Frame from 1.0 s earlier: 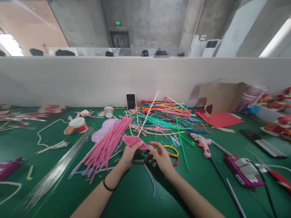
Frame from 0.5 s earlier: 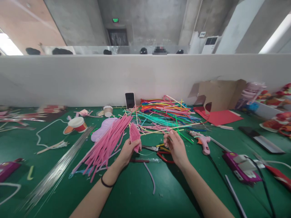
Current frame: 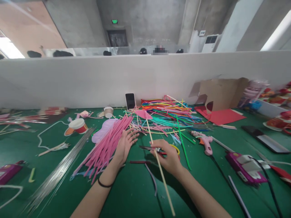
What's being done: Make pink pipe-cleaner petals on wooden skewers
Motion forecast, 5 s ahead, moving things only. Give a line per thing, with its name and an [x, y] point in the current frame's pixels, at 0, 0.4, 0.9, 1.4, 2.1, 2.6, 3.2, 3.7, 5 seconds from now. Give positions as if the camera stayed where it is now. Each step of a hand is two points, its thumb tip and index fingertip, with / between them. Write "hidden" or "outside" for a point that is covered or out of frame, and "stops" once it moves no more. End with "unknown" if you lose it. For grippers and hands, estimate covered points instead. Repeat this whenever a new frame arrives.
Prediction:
wooden skewer with pink pipe-cleaner petal: [145, 115] [142, 131] [149, 140] [144, 151] [142, 148] [143, 148] [143, 149] [143, 150] [149, 156]
left hand: [125, 131]/[133, 129] [131, 134]/[134, 131] [139, 148]/[142, 137] [145, 151]/[143, 150] [143, 147]/[140, 147] [141, 145]/[140, 147] [142, 145]/[140, 148] [142, 144]/[140, 148] [147, 149]/[146, 152]
right hand: [153, 152]/[151, 148] [145, 171]/[135, 167] [157, 141]/[158, 141] [150, 150]/[150, 148] [153, 146]/[154, 149] [152, 148]/[154, 153] [154, 146]/[155, 152] [153, 146]/[154, 151] [152, 149]/[152, 153]

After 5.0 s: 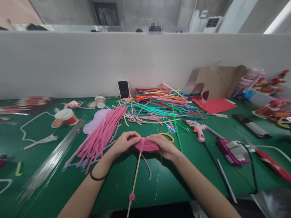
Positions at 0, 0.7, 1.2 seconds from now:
left hand: [142, 139]/[141, 142] [143, 147]/[142, 146] [143, 146]/[142, 145]

